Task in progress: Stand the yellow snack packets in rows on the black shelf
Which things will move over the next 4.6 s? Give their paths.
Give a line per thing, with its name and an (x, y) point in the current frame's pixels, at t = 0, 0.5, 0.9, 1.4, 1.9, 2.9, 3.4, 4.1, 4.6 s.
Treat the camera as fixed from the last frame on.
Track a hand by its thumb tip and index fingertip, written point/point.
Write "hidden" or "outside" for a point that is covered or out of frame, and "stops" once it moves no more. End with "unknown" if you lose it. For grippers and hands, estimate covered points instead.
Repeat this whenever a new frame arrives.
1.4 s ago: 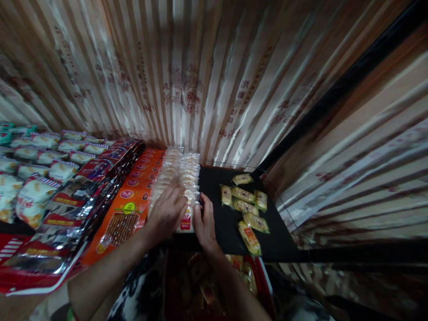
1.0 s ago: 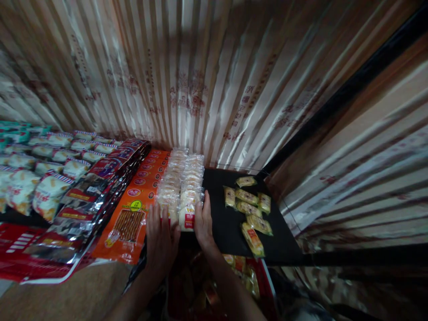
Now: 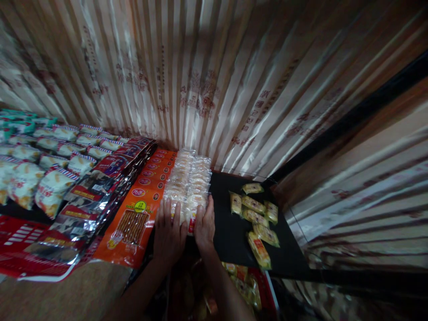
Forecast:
yellow snack packet: hidden hidden hidden hidden hidden hidden hidden (234, 229) (230, 181)
left hand: (183, 223)/(180, 204) (182, 225)/(179, 206) (182, 224)/(179, 206) (182, 228)/(179, 208) (186, 277)/(192, 259) unknown
right hand: (202, 207)/(211, 197) (198, 221)/(213, 206) (196, 224)/(207, 208) (197, 227)/(208, 210) (224, 236)/(224, 221) (210, 269)/(206, 259) (210, 273)/(207, 261) (234, 236)/(232, 222) (230, 189)/(229, 183)

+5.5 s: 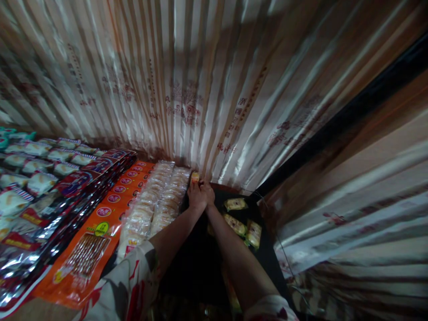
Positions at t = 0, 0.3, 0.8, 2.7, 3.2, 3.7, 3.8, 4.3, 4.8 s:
yellow snack packet: (211, 229) (211, 229) (214, 220) (196, 185) (194, 181) (194, 181) (194, 182) (193, 186) (193, 186)
yellow snack packet: (235, 204) (235, 204) (235, 204) (235, 204) (235, 204) (235, 204) (235, 204) (233, 203) (214, 199)
right hand: (198, 188)/(195, 185) (203, 188)/(199, 185) (228, 221)/(223, 215) (200, 193)/(198, 189) (198, 192)/(195, 182) (197, 193)/(195, 183) (200, 194)/(197, 184) (240, 212)/(232, 199) (217, 203)/(216, 197)

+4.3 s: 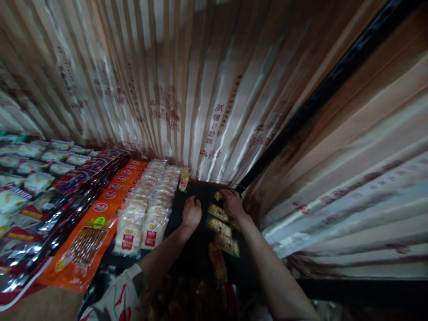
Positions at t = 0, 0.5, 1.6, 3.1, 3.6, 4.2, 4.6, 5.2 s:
yellow snack packet: (221, 195) (204, 192) (192, 189) (184, 183) stops
yellow snack packet: (218, 213) (218, 213) (218, 213) (218, 213) (218, 213) (214, 212) (204, 197) (191, 209)
left hand: (197, 201)/(194, 197) (193, 204)/(191, 199) (188, 200)/(182, 189) (187, 197)/(187, 190) (186, 197)/(186, 190) (194, 213)/(195, 207) (191, 211)/(195, 208) (190, 212)/(189, 206)
right hand: (226, 202)/(219, 191) (206, 195)/(205, 190) (193, 193)/(194, 195) (186, 188)/(187, 187) (187, 190)/(187, 188) (215, 214)/(211, 207) (201, 203)/(203, 195) (199, 213)/(196, 209)

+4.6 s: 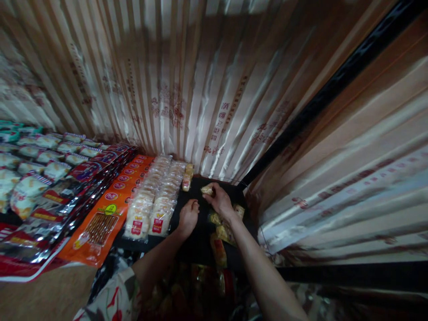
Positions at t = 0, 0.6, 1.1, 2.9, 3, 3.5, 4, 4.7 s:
yellow snack packet: (208, 190) (197, 200) (191, 190) (186, 183) (186, 183) (185, 184) stops
left hand: (195, 203)/(199, 201) (195, 203)/(194, 198) (190, 203)/(189, 194) (190, 201)/(191, 190) (190, 201)/(190, 191) (190, 203)/(191, 191) (190, 203)/(191, 194) (208, 241)/(215, 236)
right hand: (205, 196)/(206, 189) (203, 205)/(200, 201) (192, 194)/(194, 188) (195, 175)/(190, 172) (195, 175)/(190, 172) (199, 180)/(195, 179) (196, 190)/(194, 187) (227, 241)/(224, 227)

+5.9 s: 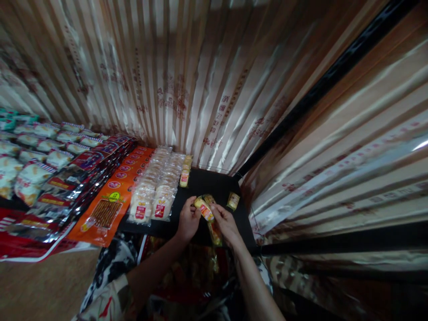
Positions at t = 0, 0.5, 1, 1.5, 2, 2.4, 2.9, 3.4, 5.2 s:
yellow snack packet: (204, 210) (199, 202) (192, 192) (187, 182) stops
yellow snack packet: (209, 201) (209, 201) (209, 201) (209, 201) (209, 201) (211, 201) (213, 202) (215, 194) (200, 163)
left hand: (198, 209)/(197, 199) (196, 203)/(187, 193) (190, 201)/(183, 194) (187, 205)/(187, 191) (187, 201)/(187, 187) (187, 203)/(189, 191) (200, 209)/(204, 200) (201, 204)/(204, 191) unknown
right hand: (212, 207)/(207, 206) (206, 200)/(206, 196) (192, 194)/(193, 191) (189, 186)/(188, 181) (188, 185)/(188, 179) (200, 188)/(199, 183) (212, 206)/(216, 197) (217, 199)/(216, 197) (202, 168)/(202, 165)

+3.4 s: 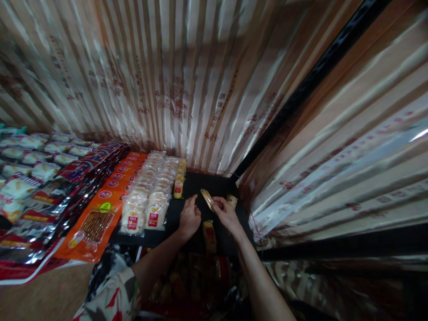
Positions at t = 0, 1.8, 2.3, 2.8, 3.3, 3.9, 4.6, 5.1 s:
yellow snack packet: (207, 199) (193, 166) stops
yellow snack packet: (231, 201) (231, 201) (231, 201) (231, 201) (228, 207) (213, 199) (204, 185) (192, 171)
right hand: (212, 203)/(211, 200) (196, 171)/(197, 168) (193, 170)/(193, 169) (207, 179)/(206, 177) (227, 209)/(225, 201) (220, 194)/(217, 195) (206, 187)/(205, 186) (195, 175)/(193, 172)

